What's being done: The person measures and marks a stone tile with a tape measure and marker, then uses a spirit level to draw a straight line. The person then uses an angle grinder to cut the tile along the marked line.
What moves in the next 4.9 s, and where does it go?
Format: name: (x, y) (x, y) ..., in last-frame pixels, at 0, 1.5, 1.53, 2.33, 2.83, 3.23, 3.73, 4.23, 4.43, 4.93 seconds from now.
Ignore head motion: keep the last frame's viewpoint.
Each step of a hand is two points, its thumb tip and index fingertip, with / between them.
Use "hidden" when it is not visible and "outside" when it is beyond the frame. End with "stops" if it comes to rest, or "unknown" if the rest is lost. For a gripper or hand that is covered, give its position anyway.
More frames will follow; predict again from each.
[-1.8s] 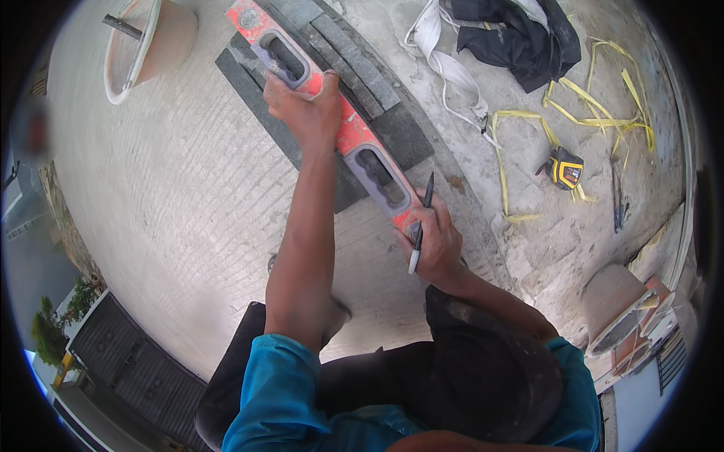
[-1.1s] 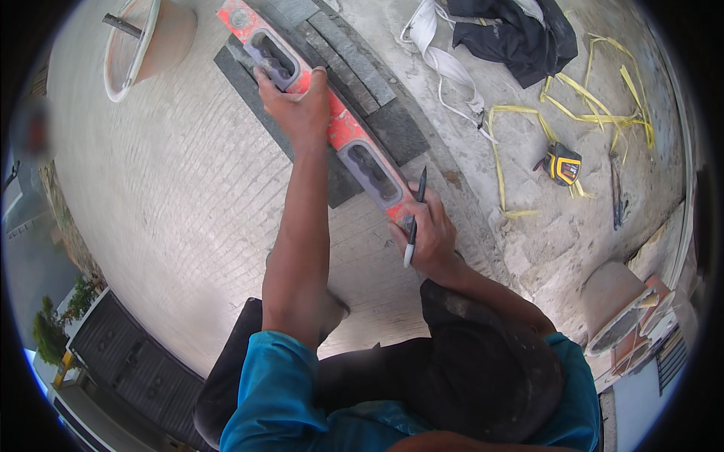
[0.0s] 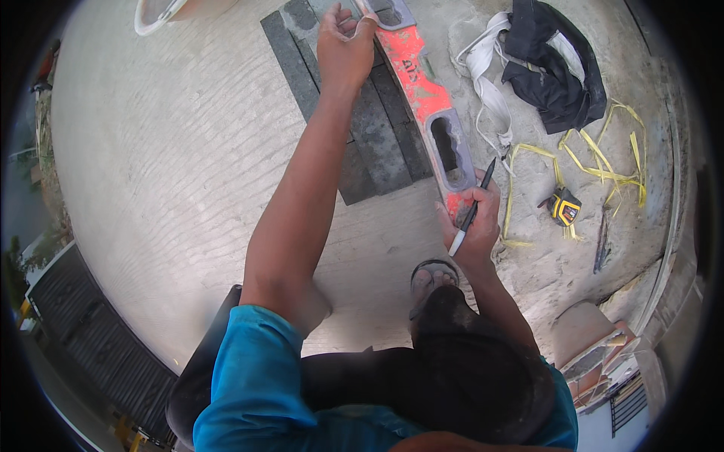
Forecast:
red spirit level: (413, 70) (424, 110) (423, 110) (421, 110) (419, 72) (409, 68) stops
black marker: (473, 208) (467, 200) (467, 199) (464, 198) (465, 199) (463, 199) (463, 199) (460, 198) (460, 197) (488, 236)
white marker cap: (457, 243) (453, 233) (452, 232) (448, 233) (448, 232) (446, 233) (446, 234) (444, 232) (444, 232) (497, 275)
left hand: (388, 24)/(365, 11) (395, 48)/(386, 24) (396, 49)/(387, 24) (398, 68)/(380, 17) (403, 74)/(380, 9) (400, 80)/(368, 10) (400, 83)/(366, 11) (389, 81)/(382, 17) (390, 80)/(385, 23) (391, 71)/(387, 18)
right hand: (441, 206)/(465, 194) (437, 197)/(458, 181) (437, 197)/(458, 181) (432, 198)/(454, 183) (436, 197)/(457, 184) (434, 199)/(454, 186) (436, 200)/(455, 186) (436, 200)/(455, 185) (435, 200)/(455, 184) (478, 223)/(484, 199)

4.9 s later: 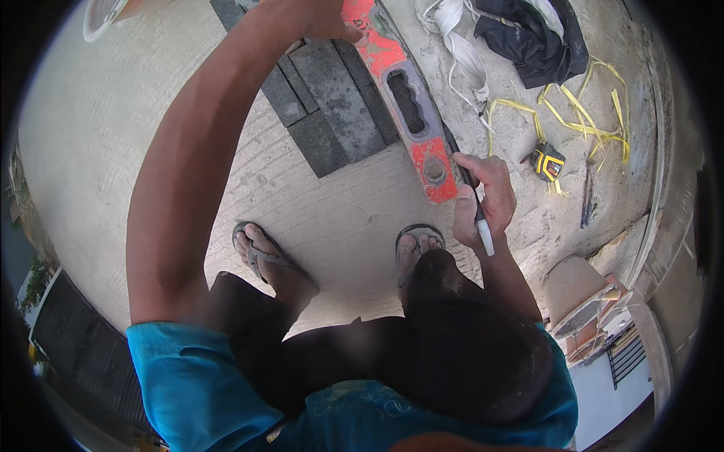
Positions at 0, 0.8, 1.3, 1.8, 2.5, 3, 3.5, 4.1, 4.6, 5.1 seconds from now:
black marker: (472, 197) (412, 204) (473, 123) (466, 121) (471, 132) (374, 41) outside outside outside (313, 233)
white marker cap: (485, 237) hidden hidden hidden hidden hidden outside outside outside (308, 245)
left hand: (349, 33)/outside (352, 28)/outside (337, 25)/(343, 5) (324, 21)/(326, 7) (351, 34)/outside (363, 44)/outside (360, 43)/outside (359, 43)/outside (359, 44)/outside (361, 42)/outside
right hand: (459, 183)/(463, 158) (417, 253)/(403, 239) (400, 148)/(442, 118) (399, 144)/(438, 118) (405, 155)/(443, 126) (258, 103)/(253, 73) outside outside outside (286, 225)/(296, 210)

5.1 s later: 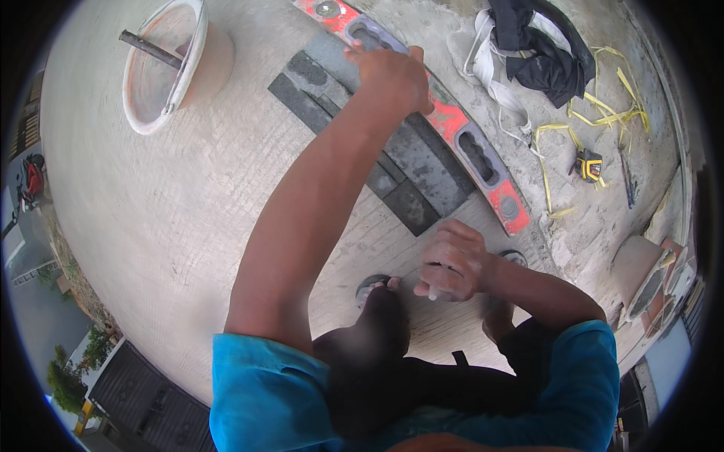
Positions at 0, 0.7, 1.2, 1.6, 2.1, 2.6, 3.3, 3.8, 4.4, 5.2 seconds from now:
red spirit level: (432, 97) (422, 97) (421, 95) (420, 95) (421, 94) (426, 100) (423, 95) (423, 98) (420, 103) (418, 102)
black marker: (436, 282) (465, 128) (465, 129) (465, 129) (467, 128) (464, 129) (499, 184) (347, 59) (351, 60) (355, 61)
white marker cap: (433, 293) (460, 124) (460, 125) (461, 126) (463, 126) (460, 126) (508, 177) hidden hidden hidden
left hand: (420, 108)/(401, 61) (414, 110)/(396, 61) (312, 11)/(298, 24) (315, 13)/(307, 21) (316, 12)/(309, 21) (381, 61)/(408, 22) (403, 83)/(419, 70) (403, 64)/(403, 53) (402, 71)/(406, 58) (407, 75)/(415, 66)
right hand: (410, 281)/(420, 267) (443, 148)/(460, 112) (441, 145)/(457, 109) (443, 148)/(456, 112) (444, 146)/(457, 114) (443, 147)/(458, 111) (463, 182)/(476, 155) (338, 88)/(338, 81) (295, 63)/(296, 56) (338, 92)/(343, 86)

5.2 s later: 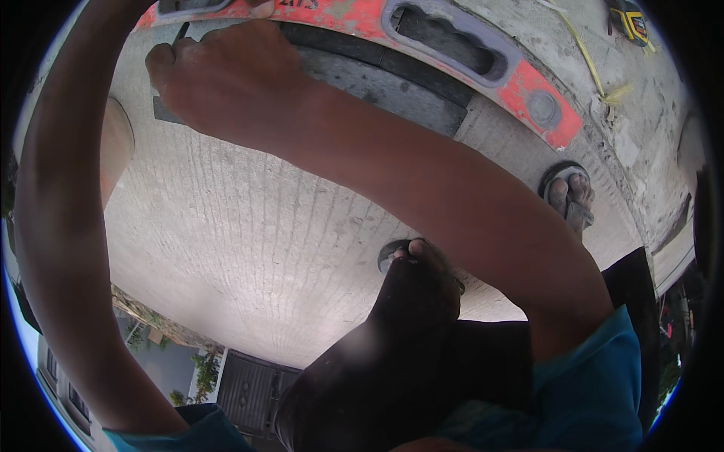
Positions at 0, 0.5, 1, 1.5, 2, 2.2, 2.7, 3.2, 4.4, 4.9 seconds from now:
red spirit level: (311, 8) (296, 4) (295, 4) outside outside outside outside hidden hidden hidden
black marker: (181, 34) (283, 67) (409, 104) (496, 152) (538, 185) (553, 246) (497, 48) hidden (585, 129) (675, 104)
white marker cap: hidden hidden (412, 139) (494, 167) (535, 209) (560, 262) (479, 31) hidden (546, 113) (513, 96)
left hand: outside outside outside (248, 2)/outside outside (253, 2)/outside (221, 8)/outside (243, 165)/(234, 138) (534, 138)/(532, 122) (540, 112)/(529, 85)
right hand: (190, 80)/(191, 70) (306, 96)/(286, 72) (410, 128)/(399, 100) (492, 164)/(484, 130) (525, 196)/(533, 182) (531, 252)/(557, 236) (487, 87)/(502, 57) unknown

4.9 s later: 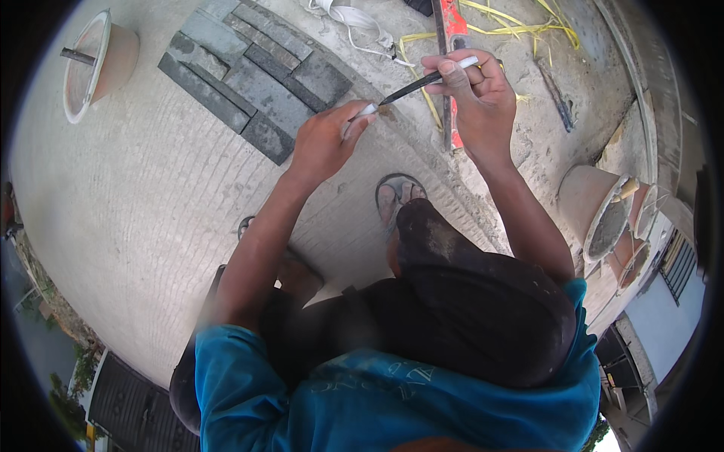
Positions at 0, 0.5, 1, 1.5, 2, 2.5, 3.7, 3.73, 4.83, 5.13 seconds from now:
gray stacked-stone tile: (246, 70) (246, 70) (247, 67) (242, 65) (157, 334) outside (616, 355) (621, 351) (673, 305) (683, 300)
black marker: (428, 79) (407, 71) (413, 35) (413, 35) (413, 35) hidden hidden hidden hidden hidden
white marker cap: (361, 118) (397, 103) (441, 67) hidden hidden hidden hidden hidden hidden hidden
left hand: (368, 122)/(367, 107) (388, 119)/(377, 99) (256, 119)/(241, 134) (218, 93)/(232, 103) (158, 361)/(166, 293) outside (610, 372)/(624, 356) (613, 369)/(626, 354) (673, 313)/(677, 305) (683, 306)/(686, 300)
right hand: (444, 62)/(443, 58) (402, 50)/(406, 49) (305, 64)/(324, 48) (287, 62)/(320, 51) (282, 437)/(299, 302) (411, 428)/(421, 412) (516, 388)/(514, 385) (525, 386)/(524, 383) (616, 348)/(616, 347) (653, 331)/(653, 330)

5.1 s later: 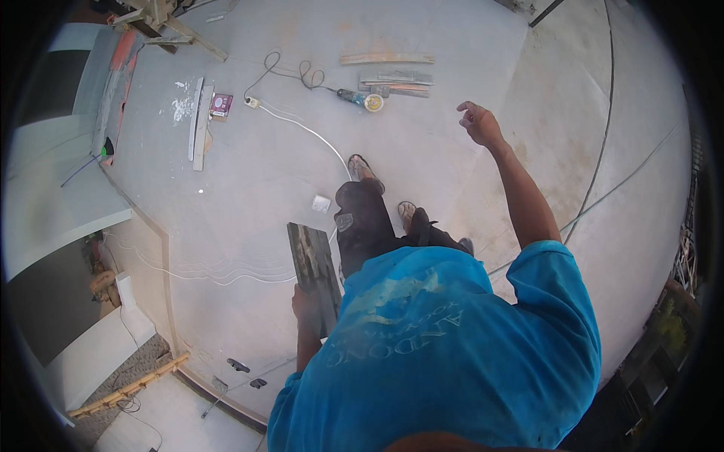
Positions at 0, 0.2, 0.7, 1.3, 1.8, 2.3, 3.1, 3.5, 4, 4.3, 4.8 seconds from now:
gray stacked-stone tile: (316, 275) (278, 215) (214, 53) outside outside outside outside outside outside stops
long gray stone offcut: (393, 77) (393, 77) (393, 77) (393, 77) (393, 77) (406, 78) (403, 74) (398, 62) outside stops
left hand: (319, 290)/(305, 285) (277, 234)/(266, 228) (202, 63)/(197, 52) outside outside outside outside outside outside outside outside
right hand: (463, 124)/(462, 113) (431, 79)/(432, 73) (381, 110)/(385, 110) outside/(335, 1) (372, 52)/(375, 62) (389, 63)/(395, 76) (400, 67)/(406, 79) (399, 55)/(404, 71) outside/(375, 9) stops

